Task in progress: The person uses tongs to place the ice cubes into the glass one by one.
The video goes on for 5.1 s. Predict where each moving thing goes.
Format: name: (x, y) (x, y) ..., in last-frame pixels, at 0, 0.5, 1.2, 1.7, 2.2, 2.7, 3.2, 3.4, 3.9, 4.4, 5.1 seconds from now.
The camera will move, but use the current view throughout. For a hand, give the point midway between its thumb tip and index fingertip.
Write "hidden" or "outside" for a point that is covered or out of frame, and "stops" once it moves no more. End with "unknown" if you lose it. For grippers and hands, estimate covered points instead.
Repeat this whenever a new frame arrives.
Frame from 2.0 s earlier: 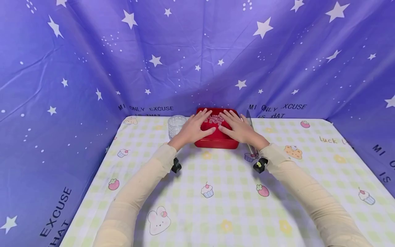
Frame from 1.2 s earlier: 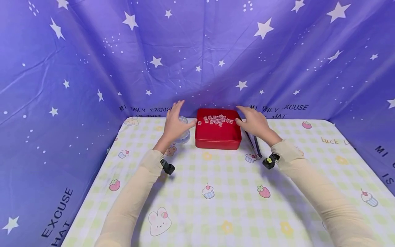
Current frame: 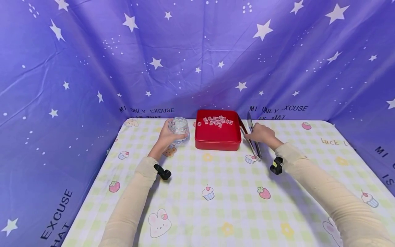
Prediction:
clear textured glass: (179, 130) (179, 130) (179, 126) (195, 129) (212, 146) (217, 157) (217, 158) (216, 157) (215, 157) stops
metal tongs: (252, 137) (252, 137) (253, 137) (255, 135) (258, 128) (266, 117) (262, 103) (257, 102) (244, 102) (229, 110) (223, 116)
left hand: (184, 126) (185, 128) (185, 123) (203, 127) (220, 143) (226, 153) (226, 157) (225, 157) stops
right hand: (255, 136) (254, 139) (255, 138) (258, 137) (264, 133) (273, 121) (269, 104) (263, 104) (250, 104) (237, 113) (230, 120)

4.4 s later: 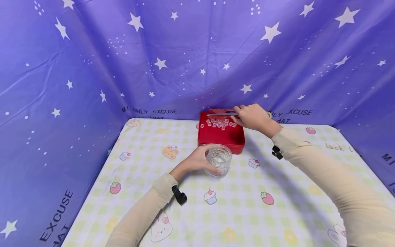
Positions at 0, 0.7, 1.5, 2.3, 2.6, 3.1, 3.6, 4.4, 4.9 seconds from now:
metal tongs: (237, 114) (230, 119) (227, 121) (226, 118) (226, 117) (227, 118) (229, 119) (245, 103) (255, 103)
small clear ice cube: (202, 126) (202, 126) (202, 126) (203, 126) (203, 126) (204, 126) (203, 124) (211, 98) (221, 100)
right hand: (241, 115) (234, 123) (230, 124) (229, 119) (228, 120) (231, 120) (234, 121) (251, 101) (261, 103)

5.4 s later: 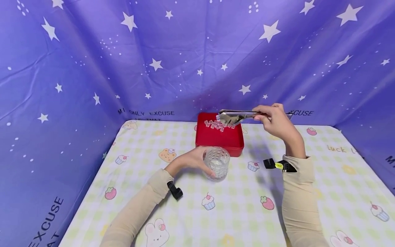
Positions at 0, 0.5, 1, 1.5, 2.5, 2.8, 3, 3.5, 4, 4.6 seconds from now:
metal tongs: (254, 115) (255, 126) (247, 134) (248, 135) (250, 110) (253, 105) (252, 103) (242, 109) (237, 111) (237, 114)
small clear ice cube: (218, 118) (219, 135) hidden hidden hidden hidden hidden hidden hidden hidden
right hand: (258, 116) (258, 127) (251, 137) (251, 140) (254, 110) (257, 102) (255, 99) (245, 106) (240, 110) (240, 114)

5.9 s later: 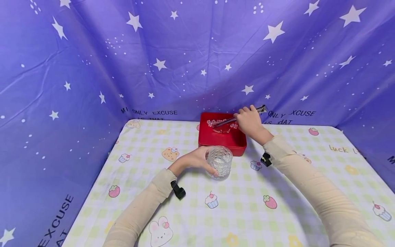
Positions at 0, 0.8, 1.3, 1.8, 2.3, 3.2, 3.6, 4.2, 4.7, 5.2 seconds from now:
metal tongs: (238, 118) (240, 118) (241, 116) (250, 103) (256, 99) (251, 120) (250, 127) (248, 131) stops
small clear ice cube: hidden (215, 126) (213, 123) (217, 101) (221, 95) hidden hidden hidden hidden hidden
right hand: (243, 118) (245, 118) (248, 116) (255, 100) (263, 96) (254, 120) (254, 128) (252, 132) stops

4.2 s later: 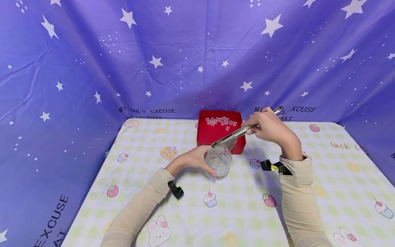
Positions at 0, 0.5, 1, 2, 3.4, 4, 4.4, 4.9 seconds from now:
metal tongs: (246, 128) (245, 129) (244, 128) (247, 104) (229, 107) (229, 111) stops
left hand: (224, 165) (220, 158) (222, 163) (224, 160) stops
right hand: (251, 130) (248, 131) (249, 131) (251, 103) (234, 108) (234, 110) stops

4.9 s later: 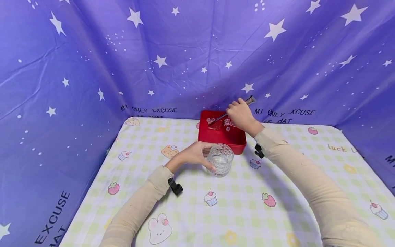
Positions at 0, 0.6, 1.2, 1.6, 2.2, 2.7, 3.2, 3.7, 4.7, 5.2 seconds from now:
metal tongs: (231, 113) (235, 105) (249, 97) (252, 99) (253, 108) (253, 118) (251, 123) (249, 124) (248, 125) (247, 115)
small clear ice cube: (209, 126) (204, 112) hidden hidden hidden hidden hidden hidden hidden hidden
right hand: (236, 113) (241, 104) (255, 93) (257, 98) (257, 108) (256, 118) (254, 123) (252, 126) (252, 126) (252, 115)

